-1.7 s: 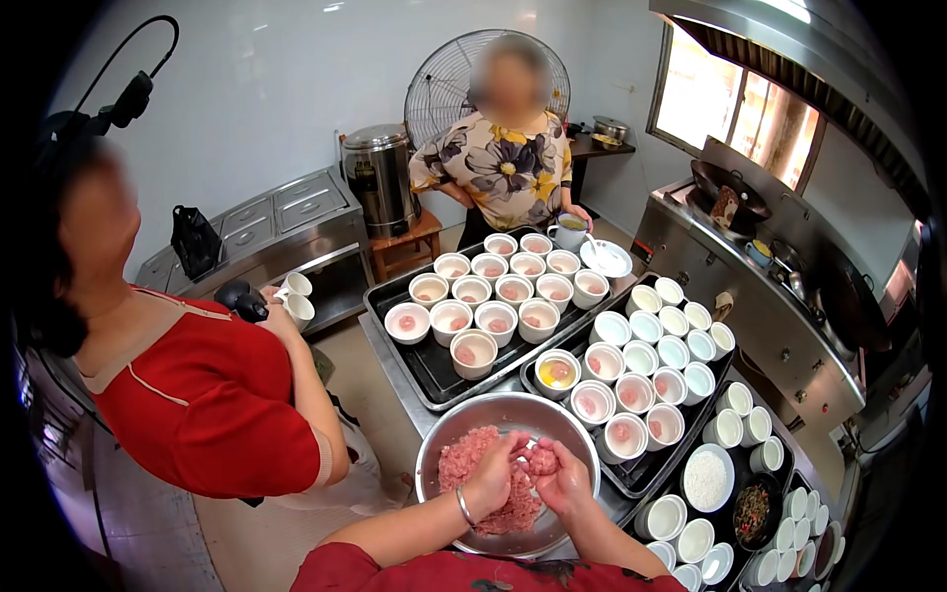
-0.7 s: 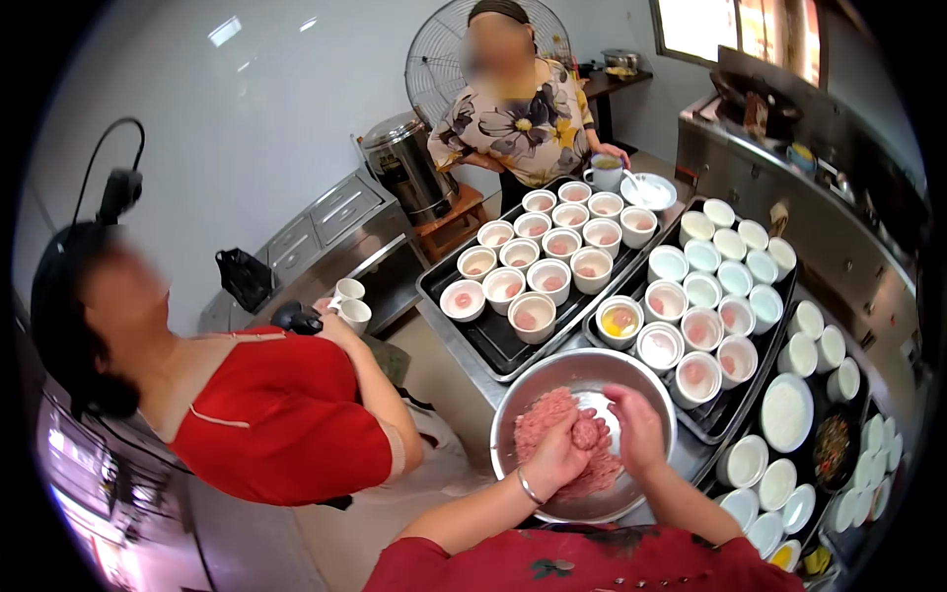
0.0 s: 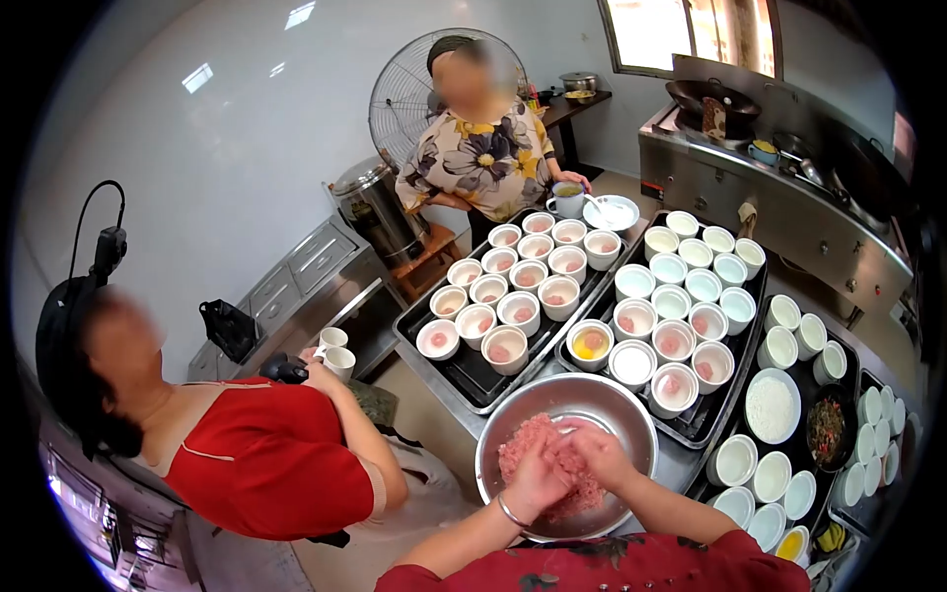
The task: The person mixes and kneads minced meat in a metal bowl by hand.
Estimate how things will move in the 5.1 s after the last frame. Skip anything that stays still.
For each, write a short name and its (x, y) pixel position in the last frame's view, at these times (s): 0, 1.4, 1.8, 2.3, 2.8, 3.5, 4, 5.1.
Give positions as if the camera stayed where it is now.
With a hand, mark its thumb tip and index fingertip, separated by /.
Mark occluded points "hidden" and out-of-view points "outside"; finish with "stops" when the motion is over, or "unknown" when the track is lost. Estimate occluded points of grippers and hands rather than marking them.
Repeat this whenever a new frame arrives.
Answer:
pink minced meat ball: (567, 456) (567, 443) (626, 364) (665, 299) stops
pink minced meat ball: hidden hidden hidden hidden hidden (594, 441) (576, 451) (575, 439)
left hand: (545, 427)/(567, 427) (552, 425)/(573, 422) (539, 428)/(553, 422) (519, 448)/(527, 444) (489, 439)/(499, 436) (515, 444)/(526, 443) (560, 436)/(574, 433) (568, 423)/(576, 414)
right hand: (577, 436)/(569, 440) (595, 428)/(584, 421) (627, 388)/(616, 401) (664, 300)/(660, 292) (547, 426)/(526, 424) (594, 445)/(597, 442) (575, 461)/(570, 445) (590, 406)/(565, 411)

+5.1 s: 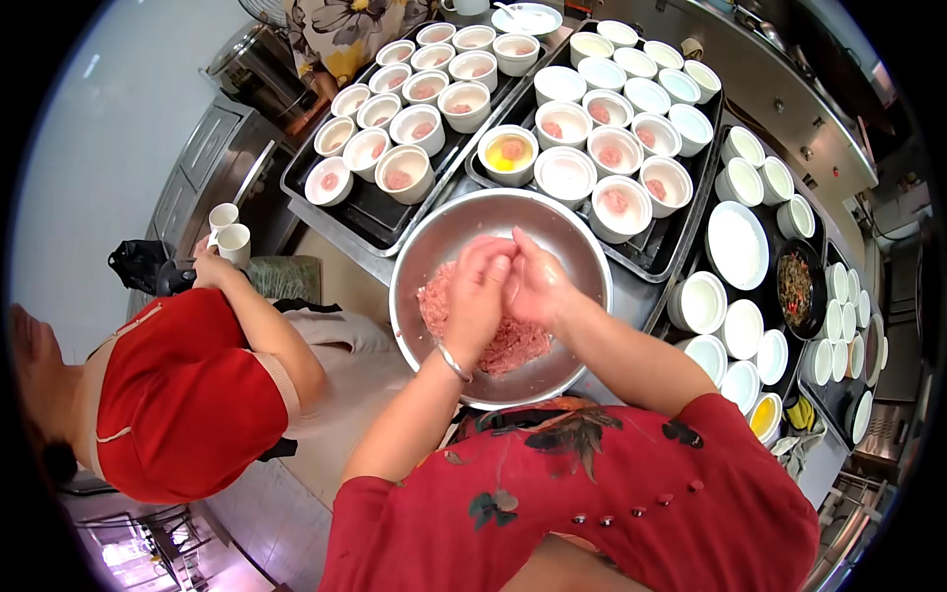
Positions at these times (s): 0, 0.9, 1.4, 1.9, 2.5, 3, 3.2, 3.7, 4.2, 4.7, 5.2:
pink minced meat ball: (503, 277) (501, 279) (480, 289) (458, 299) (485, 307) (497, 305) (492, 303) (497, 306) (511, 307) (493, 294) (533, 260)
left hand: (489, 256)/(498, 243) (473, 257)/(499, 247) (507, 271)/(515, 252) (444, 267)/(469, 264) (454, 268)/(497, 269) (474, 278)/(487, 282) (474, 280)/(486, 281) (487, 286)/(486, 279) (505, 282)/(506, 279) (492, 266)/(488, 273) (495, 246)/(501, 240)
right hand: (517, 230)/(484, 239) (509, 259)/(494, 256) (514, 244)/(486, 250) (478, 271)/(459, 251) (485, 293)/(471, 275) (555, 111)/(538, 117) outside/(531, 15) (530, 133)/(534, 151) (550, 170)/(540, 179) outside (540, 230)/(524, 227)

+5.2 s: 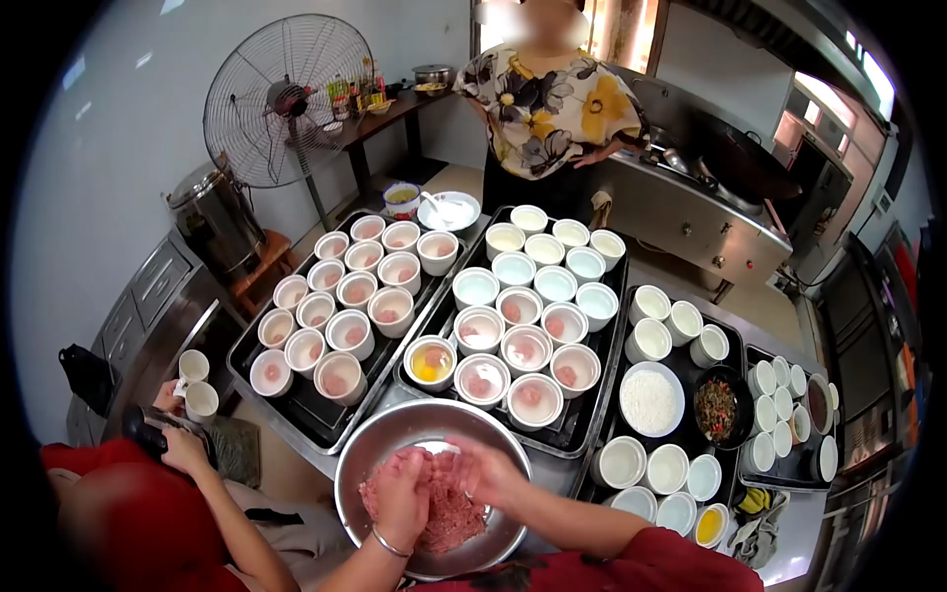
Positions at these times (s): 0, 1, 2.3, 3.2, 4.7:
pink minced meat ball: (456, 471) hidden (459, 472) (465, 298) (465, 298)
left hand: (423, 463)/(428, 457) (455, 490)/(466, 482) (411, 475)/(423, 457) (344, 477)/(352, 472) (419, 495)/(432, 483)
right hand: (461, 441)/(447, 439) (459, 470)/(442, 475) (457, 433)/(442, 449) (429, 456)/(408, 453) (436, 499)/(429, 494)

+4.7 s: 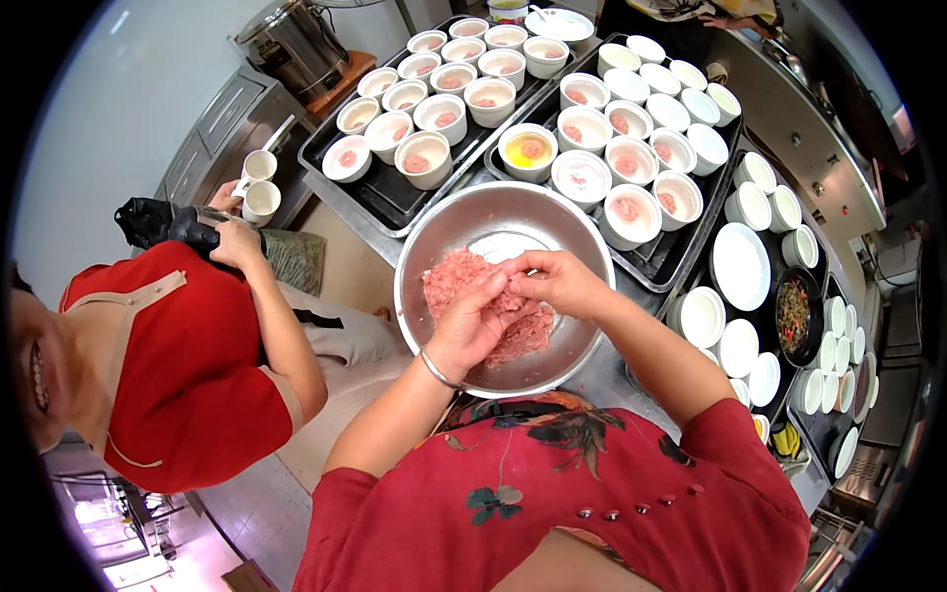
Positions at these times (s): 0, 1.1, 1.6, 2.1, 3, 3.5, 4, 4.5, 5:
pink minced meat ball: (507, 293) (489, 275) (488, 284) (506, 282) (465, 295) (470, 296) (475, 296) (512, 301) (519, 281)
left hand: (496, 275)/(513, 265) (487, 264)/(494, 254) (467, 249)/(502, 256) (475, 246)/(511, 239) (441, 253)/(481, 247) (469, 250)/(485, 235) (453, 245)/(491, 244) (478, 241)/(525, 247) (488, 245)/(523, 246)
right hand: (513, 286)/(505, 280) (525, 251)/(504, 257) (495, 304)/(482, 285) (517, 265)/(508, 267) (472, 270)/(467, 260) (523, 237)/(493, 237) (497, 286)/(483, 261) (516, 277)/(507, 267) (532, 256)/(520, 261)

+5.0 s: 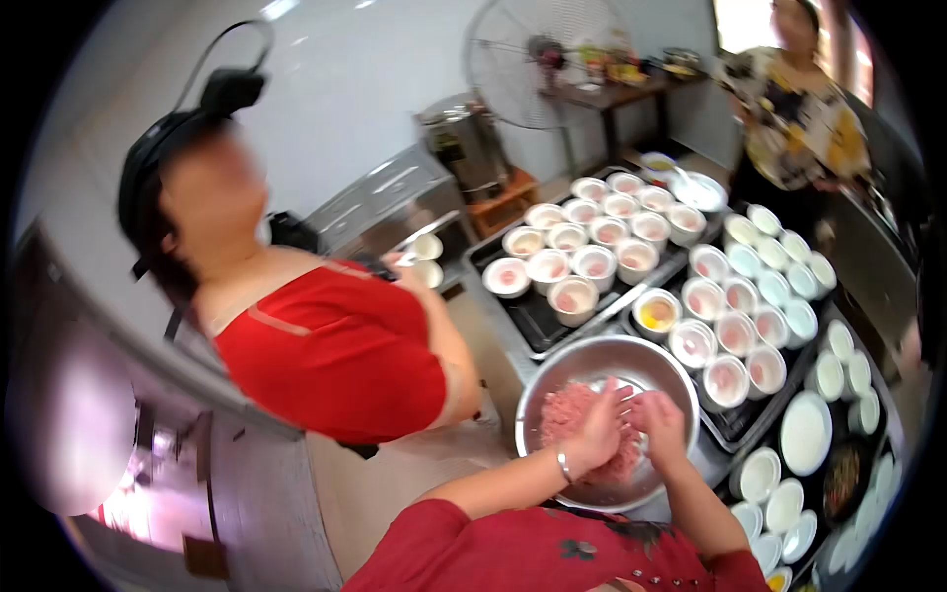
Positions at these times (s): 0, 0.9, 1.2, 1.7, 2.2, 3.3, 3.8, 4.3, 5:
pink minced meat ball: (629, 416) (799, 317) (797, 319) stops
pink minced meat ball: hidden hidden hidden hidden (644, 415) (620, 414) (622, 412) (624, 410) hidden
left hand: (613, 385)/(637, 391) (577, 396)/(587, 394) (590, 395)/(600, 388) (563, 396)/(575, 393) (583, 408)/(601, 414) (613, 393)/(632, 390) (644, 413)/(649, 392) (619, 391)/(634, 393) (594, 403)/(621, 406)
right hand: (642, 400)/(632, 402) (797, 314)/(800, 309) (768, 306)/(766, 290) (614, 443)/(601, 418) (639, 428)/(635, 417) (634, 409)/(622, 397) (655, 397)/(632, 392) (644, 405)/(638, 386) (597, 428)/(597, 401)

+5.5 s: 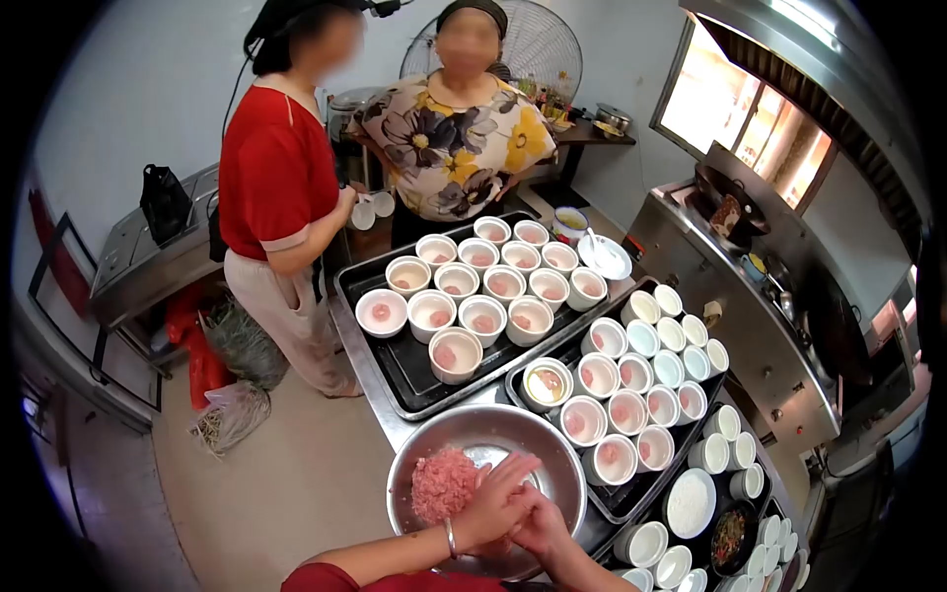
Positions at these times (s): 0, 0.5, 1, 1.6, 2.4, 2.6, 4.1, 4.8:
pink minced meat ball: hidden (507, 498) (533, 503) (504, 455) (497, 510) (531, 503) (658, 336) hidden
left hand: (531, 492)/(532, 467) (498, 476)/(520, 478) (523, 483)/(533, 475) (505, 448)/(513, 454) (494, 479)/(518, 488) (525, 492)/(538, 489) (396, 493)/(408, 492) (269, 504)/(293, 489)
right hand: (534, 482)/(509, 482) (517, 487)/(521, 461) (553, 496)/(537, 491) (612, 448)/(590, 434) (512, 510)/(512, 486) (555, 482)/(533, 476) (658, 341)/(658, 327) (225, 545)/(165, 487)

